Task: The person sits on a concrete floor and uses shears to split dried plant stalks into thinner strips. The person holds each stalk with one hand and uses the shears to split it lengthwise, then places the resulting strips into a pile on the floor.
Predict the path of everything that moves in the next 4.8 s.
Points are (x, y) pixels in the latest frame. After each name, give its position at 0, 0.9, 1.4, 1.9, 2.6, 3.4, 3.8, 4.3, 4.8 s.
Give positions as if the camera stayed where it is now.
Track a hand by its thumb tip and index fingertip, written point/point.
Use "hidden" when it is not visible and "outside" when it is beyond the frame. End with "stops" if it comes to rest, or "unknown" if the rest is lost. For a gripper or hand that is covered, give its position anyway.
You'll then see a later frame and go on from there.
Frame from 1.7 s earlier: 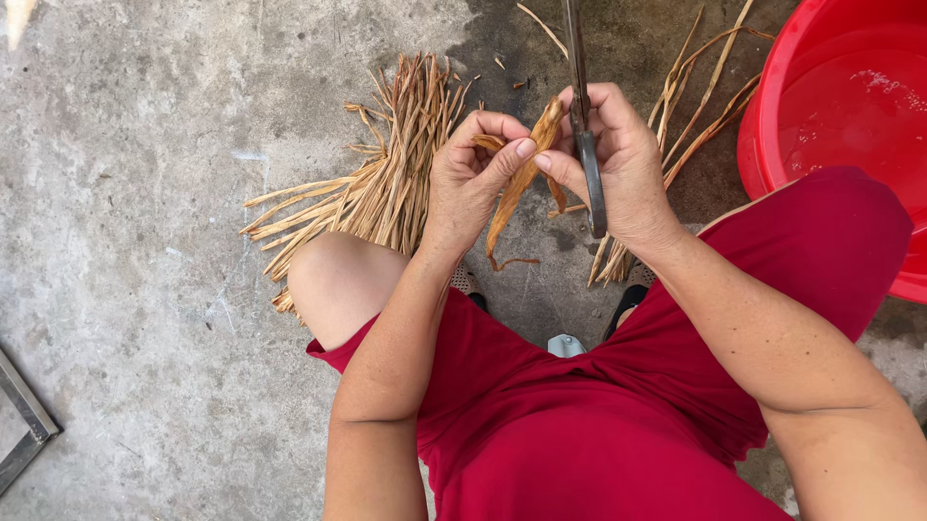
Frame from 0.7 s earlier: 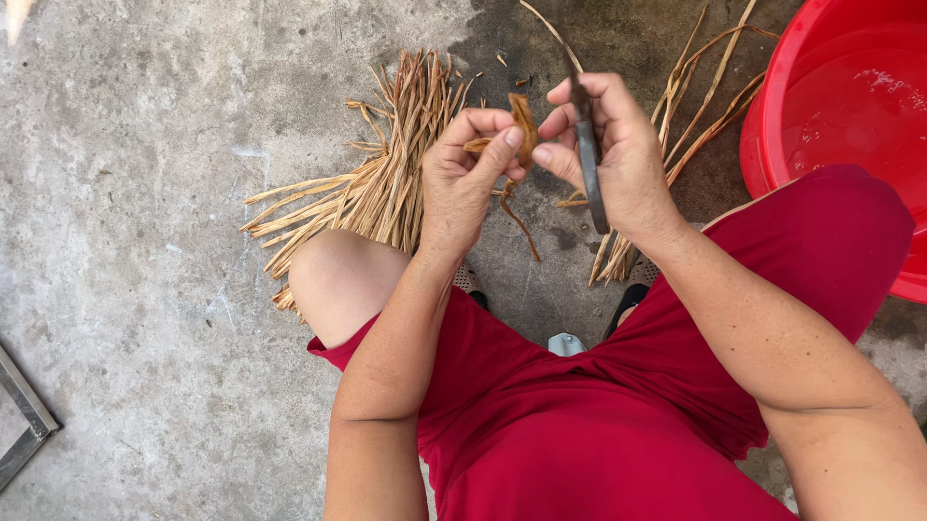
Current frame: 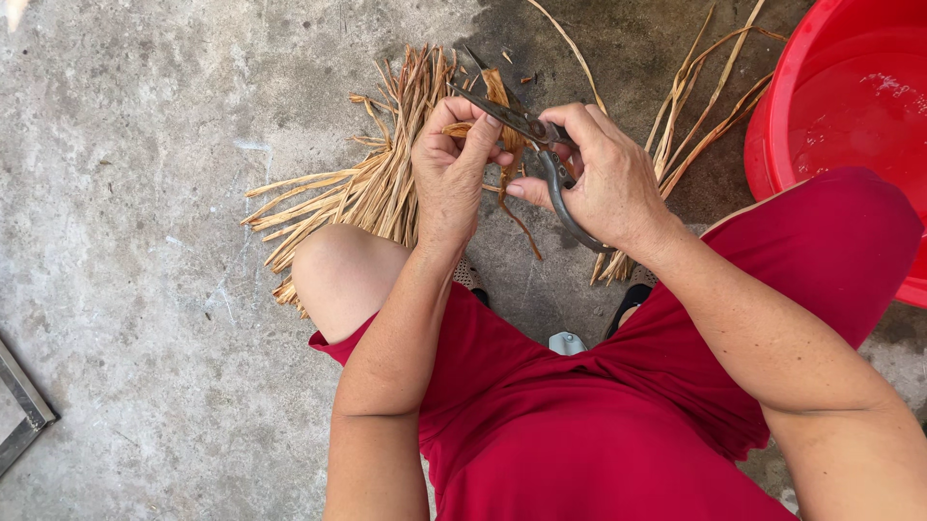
dark metal shears: (545, 137) (549, 133) (577, 102) (539, 108) (558, 96) (742, 120) (838, 133) (862, 116) (760, 81)
pair of dried stalks: (503, 137) (503, 144) (525, 141) (511, 157) (521, 142) (487, 95) (686, 119) (647, 181) hidden
left hand: (491, 115)/(492, 120) (488, 116)/(488, 111) (513, 128)/(524, 103) (508, 129)/(507, 132) (502, 119)/(546, 160) (492, 74)/(495, 62) (691, 133)/(690, 89) (652, 228)/(632, 208) (474, 174)/(442, 169)
right hand: (511, 195)/(545, 124) (515, 172)/(538, 144) (538, 133)/(555, 92) (516, 140)/(525, 94) (524, 132)/(541, 94) unknown

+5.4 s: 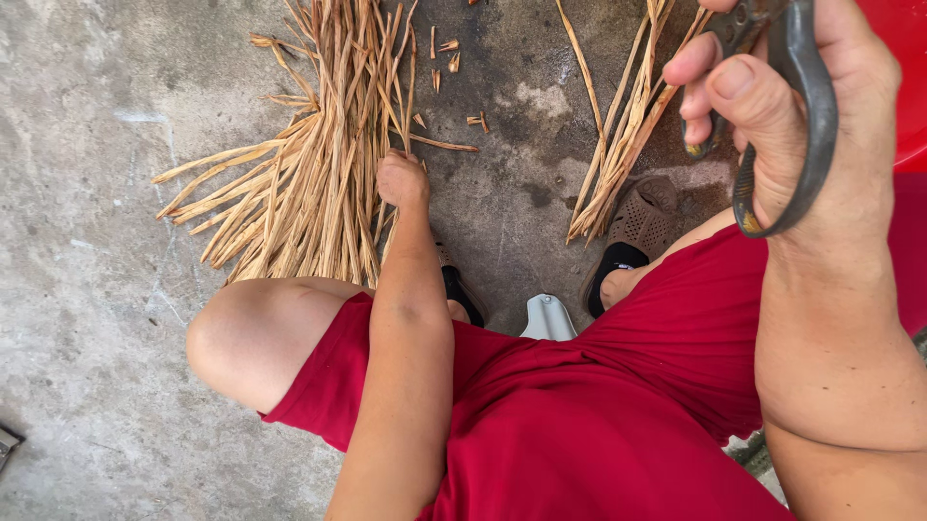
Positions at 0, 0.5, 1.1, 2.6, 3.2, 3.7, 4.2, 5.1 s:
dark metal shears: (775, 72) (642, 92) (591, 91) (550, 148) (539, 157) (485, 170) (635, 124) (494, 290)
pair of dried stalks: (401, 130) (468, 81) (547, 162) (385, 191) (418, 181) (419, 197) (585, 138) (320, 167)
left hand: (409, 144)/(398, 148) (478, 80)/(478, 76) (557, 203)/(552, 181) (404, 178)/(427, 153) (435, 181)/(446, 159) (417, 182)/(446, 174) (451, 155)/(511, 173) (146, 65)/(174, 9)
right hand: (728, 78)/(730, 30) (586, 115)/(605, 48) (545, 152)/(563, 92) (514, 215)/(532, 140) (516, 221)/(537, 153) (465, 231)/(461, 181) (557, 149)/(580, 100) (502, 316)/(489, 289)

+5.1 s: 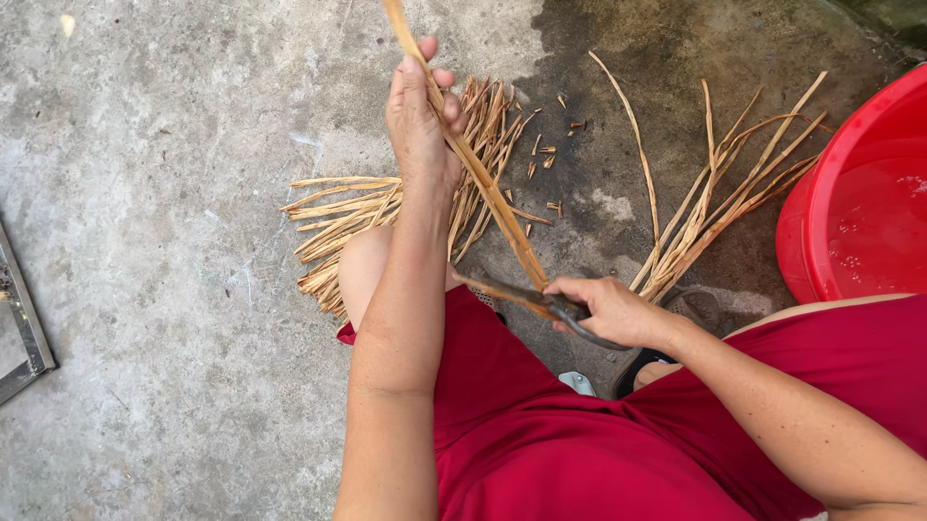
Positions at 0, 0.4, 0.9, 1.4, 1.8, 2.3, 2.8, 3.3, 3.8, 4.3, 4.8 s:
dark metal shears: (550, 305) (622, 218) (613, 179) (627, 169) (675, 153) (691, 150) (688, 149) (609, 181) (606, 184) (612, 176) (641, 162)
pair of dried stalks: (466, 156) (498, 186) (549, 202) (570, 182) (577, 185) (597, 191) (590, 193) (562, 183) (562, 185) (570, 193) (583, 196)
left hand: (409, 61)/(433, 42) (451, 87)/(479, 79) (514, 109)/(527, 101) (586, 164)/(580, 146) (598, 181)/(595, 168) (619, 193)/(617, 179) (606, 183)/(603, 179) (570, 158)/(565, 158) (571, 154)/(568, 160) (580, 164)/(577, 165) (588, 170)/(601, 148)
right hand: (553, 328)/(546, 306) (580, 252)/(592, 215) (576, 211)/(593, 178) (587, 207)/(610, 169) (620, 185)/(647, 147) (630, 181)/(666, 142) (627, 182)/(658, 139) (567, 227)/(604, 167) (566, 226)/(597, 181) (577, 206)/(601, 183) (601, 188)/(622, 157)

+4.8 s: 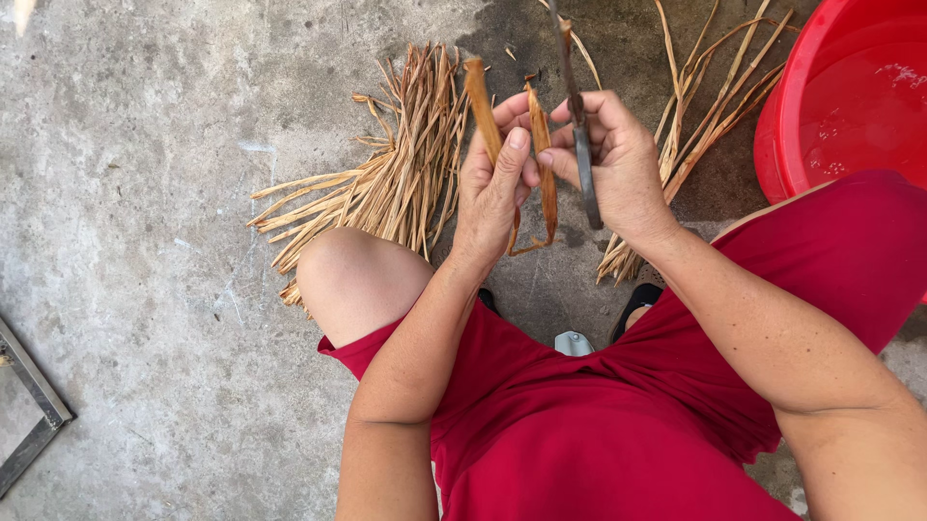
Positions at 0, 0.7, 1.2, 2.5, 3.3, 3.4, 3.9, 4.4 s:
dark metal shears: (578, 119) (600, 108) (629, 98) (600, 125) (538, 130) (536, 130) (538, 136) (538, 141)
pair of dried stalks: (524, 166) (548, 146) (548, 174) (474, 171) (506, 190) stops
left hand: (522, 139)/(533, 111) (564, 154)/(553, 121) (543, 151)/(549, 144) (493, 146)/(496, 134) (503, 135)/(509, 121) (498, 132)/(505, 124) (495, 133)/(499, 137) (492, 132)/(499, 126)
right hand: (542, 154)/(558, 117) (551, 136)/(580, 96) (576, 133)/(593, 90) (565, 181)/(586, 129) (518, 194)/(546, 112) (515, 195)/(543, 112) (514, 204)/(543, 114) (517, 197)/(542, 135)

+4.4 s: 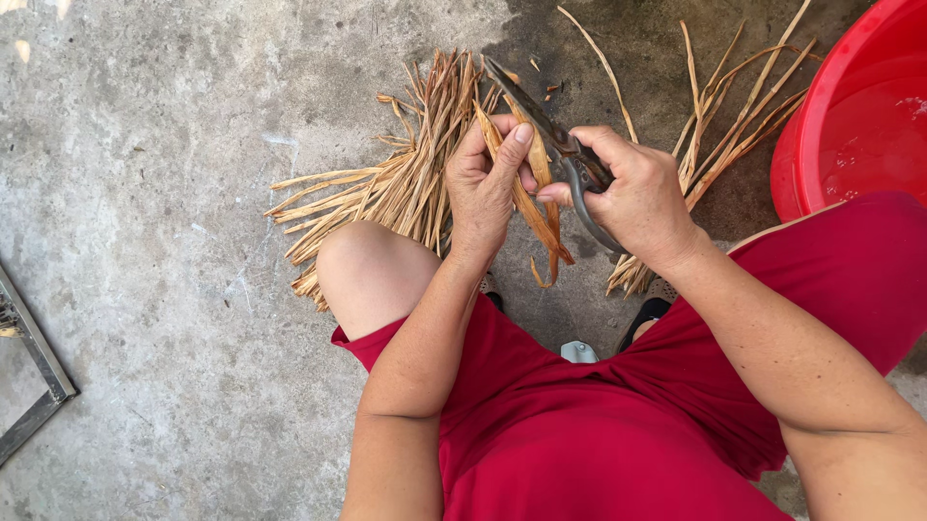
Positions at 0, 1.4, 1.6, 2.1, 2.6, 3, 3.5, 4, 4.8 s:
dark metal shears: (565, 145) (560, 175) (682, 121) outside outside (865, 162) (814, 57) (736, 43) (642, 110)
pair of dried stalks: (527, 191) (535, 136) (522, 112) (696, 169) hidden hidden hidden hidden hidden
pair of dried stalks: hidden hidden hidden hidden hidden (480, 150) (510, 174) (552, 67) (595, 110)
left hand: (522, 133)/(528, 129) (534, 131)/(554, 138) (521, 87)/(538, 80) (689, 204)/(683, 168) (659, 225)/(641, 205) (495, 157)/(481, 142) (510, 170)/(503, 171) (548, 70)/(564, 64) (580, 146)/(590, 98)
right hand: (541, 198)/(569, 139) (560, 184)/(562, 144) (651, 135)/(665, 105) (926, 87)/(926, 90) (902, 106)/(898, 108) (825, 124)/(844, 109) (741, 79)/(773, 44) (668, 84)/(693, 48) (597, 139)/(624, 113)

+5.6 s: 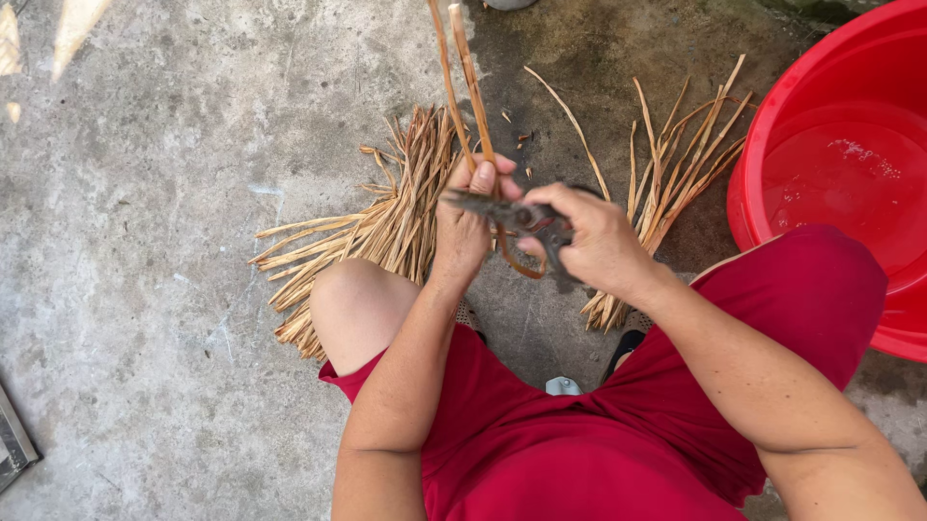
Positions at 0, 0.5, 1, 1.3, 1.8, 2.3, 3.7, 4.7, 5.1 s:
dark metal shears: (524, 219) (617, 150) (627, 144) (603, 155) (611, 145) (547, 185) (574, 268) (602, 181) (634, 173)
pair of dried stalks: (478, 152) (499, 172) (480, 173) (486, 182) (468, 170) (530, 172) (427, 170) (548, 236) (539, 243)
left hand: (486, 166)/(510, 166) (494, 186)/(505, 185) (481, 184)/(501, 179) (488, 194)/(505, 190) (477, 186)/(492, 175) (487, 176)/(482, 151) (404, 111)/(414, 105) (573, 196)/(562, 174) (562, 201)/(559, 188)
right hand: (521, 245)/(528, 204) (578, 200)/(602, 140) (586, 188)/(605, 147) (574, 201)/(588, 165) (568, 185)/(580, 153) (520, 211)/(530, 190) (586, 303)/(555, 280) (566, 204)/(596, 161) (579, 191)/(611, 152)

